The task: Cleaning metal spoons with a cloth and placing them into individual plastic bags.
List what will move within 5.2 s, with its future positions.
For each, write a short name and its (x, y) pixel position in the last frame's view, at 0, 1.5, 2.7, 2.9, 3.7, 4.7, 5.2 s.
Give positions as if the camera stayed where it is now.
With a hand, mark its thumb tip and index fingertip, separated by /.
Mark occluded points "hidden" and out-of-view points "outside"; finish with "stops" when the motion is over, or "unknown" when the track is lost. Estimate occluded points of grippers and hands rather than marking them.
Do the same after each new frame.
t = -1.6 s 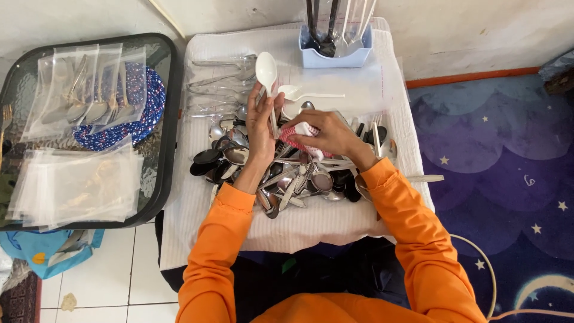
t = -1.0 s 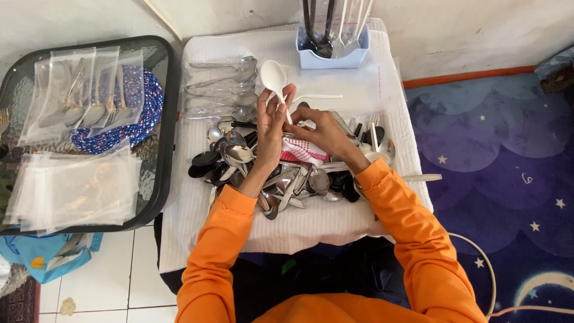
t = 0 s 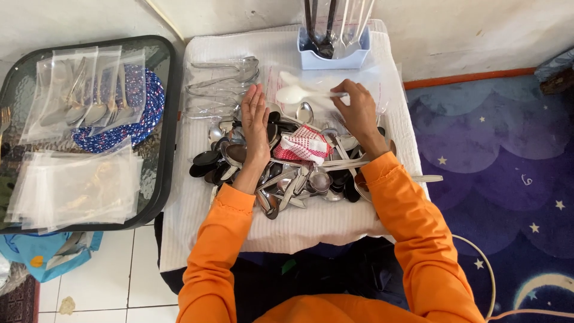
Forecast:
white plastic spoon: (309, 87) (361, 42) (327, 52) (315, 74) (341, 75) (327, 98) (304, 127)
white plastic spoon: (309, 94) (269, 100) (280, 160) (276, 160) (279, 167) (279, 172) (278, 175)
clear plastic bag: (325, 92) (287, 93) (273, 149) (272, 149) (282, 144) (289, 144) (289, 147)
left hand: (262, 103)/(254, 85) (201, 113)/(238, 75) (278, 111)/(274, 84) (271, 103)/(272, 88) (287, 115)/(286, 107) (290, 128)/(295, 103) (298, 127)/(302, 103)
right hand: (333, 99)/(336, 93) (346, 80)/(350, 82) (340, 88)/(338, 84) (339, 89)/(335, 84) (374, 67)/(376, 50) (352, 84)/(354, 68) (332, 104)/(327, 99)

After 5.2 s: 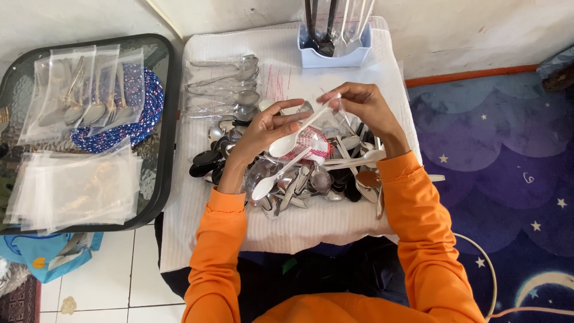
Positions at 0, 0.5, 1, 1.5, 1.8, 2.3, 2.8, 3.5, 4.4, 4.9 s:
white plastic spoon: (304, 126) (303, 124) (307, 119) (287, 140) (280, 120) (299, 149) (301, 143) (303, 141) (293, 131) (332, 27)
white plastic spoon: (279, 174) (279, 175) (284, 164) (285, 165) (291, 143) (321, 150) (323, 143) (326, 141) (316, 125) (350, 26)
clear plastic bag: (290, 146) (290, 147) (295, 140) (297, 140) (290, 108) (305, 127) (307, 121) (312, 133) (302, 120) (339, 20)
left hand: (298, 126)/(302, 102) (296, 129)/(300, 103) (286, 136)/(290, 123) (293, 136)/(293, 137) (278, 109)/(278, 104) (291, 111)/(295, 98) (284, 106)/(289, 103) (287, 108)/(293, 106) (286, 109)/(271, 96) (279, 103)/(264, 75)
right hand: (332, 103)/(327, 97) (326, 108)/(330, 97) (334, 106)/(336, 95) (311, 125)/(310, 116) (365, 79)/(332, 62) (312, 110)/(311, 86) (325, 100)/(320, 91) (328, 97)/(324, 91) (313, 124)/(315, 126) (353, 27)/(355, 29)

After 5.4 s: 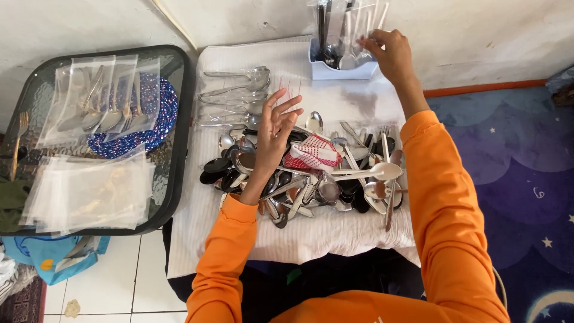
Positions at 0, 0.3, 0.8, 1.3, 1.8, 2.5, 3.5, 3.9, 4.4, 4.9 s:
clear plastic bag: (352, 32) (356, 33) (363, 40) stops
red and white checkered cloth: (313, 153) (313, 153) (313, 153) (313, 153) (313, 153) (313, 153) (362, 107) (385, 84) (369, 96) (328, 106)
metal spoon: (314, 127) (314, 127) (314, 127) (317, 124) (339, 100) (297, 99) (310, 115) (310, 147) (315, 115) (312, 122)
metal spoon: hidden hidden hidden hidden (344, 100) (299, 100) hidden hidden hidden hidden
left hand: (296, 118)/(285, 92) (297, 117)/(290, 94) (295, 116)/(297, 102) (295, 115)/(298, 105) (296, 117)/(300, 106) (298, 117)/(308, 112) (303, 125)/(308, 126) (322, 147)/(322, 146) (306, 129)/(317, 122) (308, 131)/(314, 118)
right hand: (361, 41)/(365, 42) (366, 43)/(376, 33) (350, 104)/(348, 99) (319, 114)/(322, 108) (356, 76)/(356, 69) (325, 100)/(337, 69) (371, 96)/(357, 80) (400, 81)/(385, 72) (363, 99)/(374, 82) (327, 127)/(323, 95)

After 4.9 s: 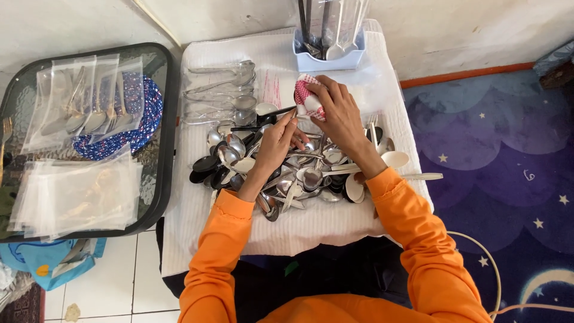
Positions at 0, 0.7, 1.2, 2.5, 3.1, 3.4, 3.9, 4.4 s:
red and white checkered cloth: (309, 96) (310, 103) (315, 94) (330, 87) (334, 89) (325, 96) (325, 96) (312, 107)
right hand: (314, 118)/(307, 85) (313, 118)/(303, 98) (316, 105)/(307, 86) (323, 94)/(322, 70) (327, 98)/(324, 77) (322, 106)/(314, 85) (324, 106)/(317, 86) (312, 118)/(299, 100)

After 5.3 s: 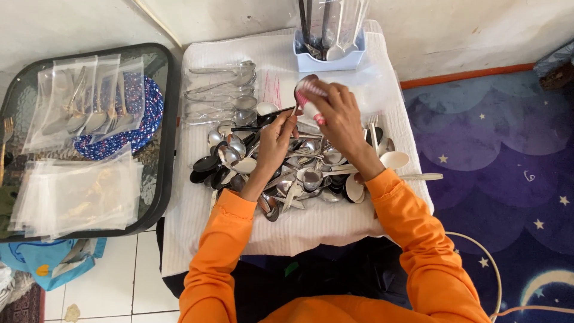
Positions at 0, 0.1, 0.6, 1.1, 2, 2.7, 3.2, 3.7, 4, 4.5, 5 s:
red and white checkered cloth: (311, 99) (315, 94) (309, 103) (311, 98) (314, 94) (311, 98) (314, 95) (316, 92) (308, 107) (307, 110) (320, 96)
left hand: (293, 118)/(301, 112) (294, 116)/(303, 110) (294, 119)/(303, 118) (298, 123)/(307, 135) (297, 121)/(305, 135) (299, 123)/(306, 136) (300, 122)/(307, 136) (299, 121)/(307, 136) (296, 122)/(305, 135) (281, 116)/(304, 143) (283, 116)/(308, 130)
right hand: (319, 112)/(305, 93) (323, 105)/(309, 83) (317, 116)/(301, 98) (317, 110)/(303, 92) (320, 107)/(306, 84) (316, 112)/(303, 95) (318, 106)/(304, 87) (320, 103)/(308, 82) (311, 120)/(298, 100) (308, 123)/(296, 102) (314, 108)/(310, 86)

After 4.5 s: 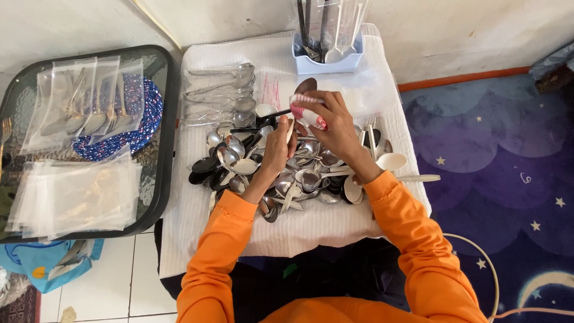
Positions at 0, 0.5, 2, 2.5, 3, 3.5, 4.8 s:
red and white checkered cloth: (307, 111) (320, 97) (303, 114) (332, 92) (325, 94) (319, 104) (295, 129)
metal spoon: (295, 111) (296, 111) (290, 101) (290, 95) (303, 107) (304, 104) (283, 94)
left hand: (281, 117)/(304, 144) (284, 117)/(308, 131) (284, 115)/(293, 103) (288, 114)/(287, 96) (298, 119)/(303, 103) (298, 120)/(303, 104) (274, 109)/(285, 92)
right hand: (308, 124)/(297, 103) (314, 109)/(310, 87) (301, 127)/(292, 105) (324, 104)/(321, 76) (325, 102)/(318, 82) (320, 112)/(309, 96) (295, 137)/(284, 124)

